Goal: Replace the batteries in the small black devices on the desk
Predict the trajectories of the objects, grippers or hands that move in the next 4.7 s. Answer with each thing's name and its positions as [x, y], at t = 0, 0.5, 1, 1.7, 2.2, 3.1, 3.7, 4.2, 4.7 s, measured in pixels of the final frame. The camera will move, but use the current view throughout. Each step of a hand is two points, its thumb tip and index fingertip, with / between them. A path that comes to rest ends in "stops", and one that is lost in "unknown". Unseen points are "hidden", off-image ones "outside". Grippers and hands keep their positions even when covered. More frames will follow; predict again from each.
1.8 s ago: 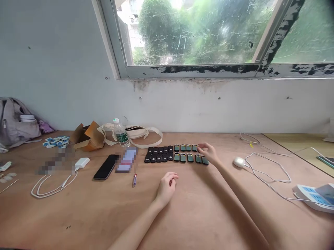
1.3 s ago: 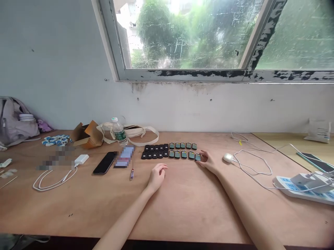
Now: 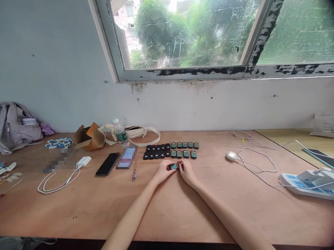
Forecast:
left hand: [176, 170]/[176, 164] [176, 169]/[177, 166] [177, 168]/[177, 167] [176, 169]/[177, 167] [177, 169]/[176, 167] [177, 172]/[176, 163] [176, 171]/[177, 163] [177, 171]/[177, 164] [173, 162]/[175, 162]
right hand: [180, 164]/[177, 165] [180, 164]/[178, 166] [181, 163]/[179, 165] [187, 159]/[188, 157] [192, 162]/[193, 163] [194, 161]/[192, 161] [194, 161]/[191, 160] [195, 162]/[192, 160] [175, 178]/[175, 162]

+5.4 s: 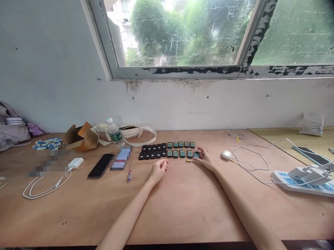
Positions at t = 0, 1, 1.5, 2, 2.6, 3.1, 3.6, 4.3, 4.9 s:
small black device with gray-green screen: [190, 153] [172, 169] [172, 171] [174, 170] [172, 169] [171, 168] [171, 168] [173, 170] [175, 169]
small yellow battery: hidden hidden hidden hidden [176, 169] [188, 167] [187, 164] stops
left hand: [167, 162]/[169, 163] [166, 162]/[170, 161] [174, 173]/[174, 170] [174, 173]/[174, 172] [172, 171]/[172, 171] [172, 171]/[171, 171] [172, 171]/[171, 171] [167, 161]/[169, 161] [167, 163]/[169, 163]
right hand: [194, 158]/[198, 149] [171, 166]/[174, 165] [178, 166]/[177, 169] [180, 164]/[179, 168] [175, 168]/[177, 168] [188, 166]/[188, 168] [188, 162]/[188, 161] [170, 176]/[171, 163] [173, 174]/[174, 161]

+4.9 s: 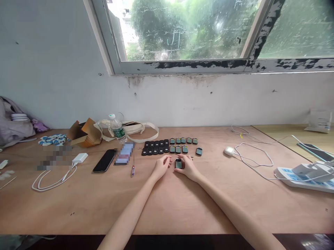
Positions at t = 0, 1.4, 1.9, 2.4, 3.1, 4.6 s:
small black device with gray-green screen: [178, 164] [193, 150] [193, 150] [193, 150] [193, 150] hidden
small black device with gray-green screen: [185, 149] [176, 163] [176, 165] [177, 165] [177, 164] [185, 151]
left hand: [170, 158]/[172, 159] [168, 157]/[171, 157] [177, 168]/[177, 164] [177, 167]/[177, 166] [177, 167]/[176, 166] [171, 158]/[176, 161]
right hand: [176, 169]/[177, 156] [173, 165]/[177, 160] [183, 162]/[180, 164] [184, 161]/[182, 164] [190, 164]/[189, 165] [181, 155]/[183, 145]

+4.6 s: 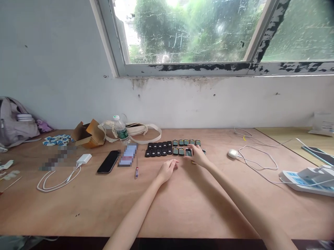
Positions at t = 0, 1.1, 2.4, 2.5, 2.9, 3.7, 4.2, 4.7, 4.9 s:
small black device with gray-green screen: [181, 151] hidden [180, 171] [180, 171] [182, 171] [178, 166] [177, 166] [183, 172] [183, 172]
left hand: [175, 160]/[179, 163] [194, 171]/[199, 166] [180, 175]/[179, 170] [179, 174]/[179, 170] [179, 173]/[179, 172] [175, 169]/[174, 169] [175, 170]/[174, 167] [177, 166]/[177, 167] [175, 164]/[177, 165]
right hand: [185, 157]/[186, 147] [195, 152]/[199, 145] [186, 165]/[186, 169] [186, 166]/[186, 170] [187, 164]/[188, 170] [193, 167]/[194, 167] [195, 164]/[195, 164] [181, 180]/[182, 165] [182, 179]/[181, 165]

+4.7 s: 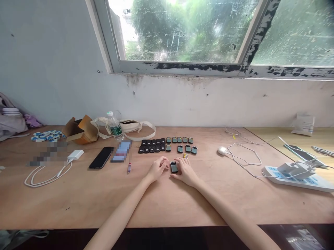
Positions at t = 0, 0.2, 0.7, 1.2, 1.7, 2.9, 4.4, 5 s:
small black device with gray-green screen: [174, 167] [174, 167] [177, 149] stops
small black device with gray-green screen: [169, 148] [169, 148] [169, 148] [169, 148] [169, 165] [173, 166] [170, 163] [168, 164]
left hand: [168, 161]/[169, 162] [166, 159]/[169, 160] [162, 156]/[166, 158] [163, 159]/[166, 157] [163, 159]/[166, 158] [172, 170]/[173, 171] [169, 166]/[169, 167] [164, 158]/[167, 155]
right hand: [172, 175]/[173, 161] [173, 173]/[173, 160] [172, 152]/[175, 143] [167, 151]/[169, 145] [167, 167]/[170, 162] [177, 162]/[176, 167] [187, 159]/[186, 162] [169, 169]/[169, 159]

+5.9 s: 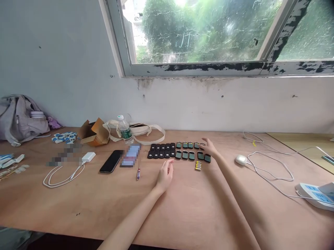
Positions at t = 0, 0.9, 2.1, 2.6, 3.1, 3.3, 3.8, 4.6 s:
small black device with gray-green screen: [202, 146] [181, 173] stops
left hand: [171, 165]/[174, 161] [173, 166]/[176, 164] [180, 177]/[179, 177] stops
right hand: [197, 145]/[200, 139] [177, 175]/[182, 166] [187, 173]/[189, 174] [189, 173]/[184, 172] [194, 168]/[191, 167] [193, 171]/[189, 171] [194, 179]/[192, 178] [195, 180]/[194, 182]

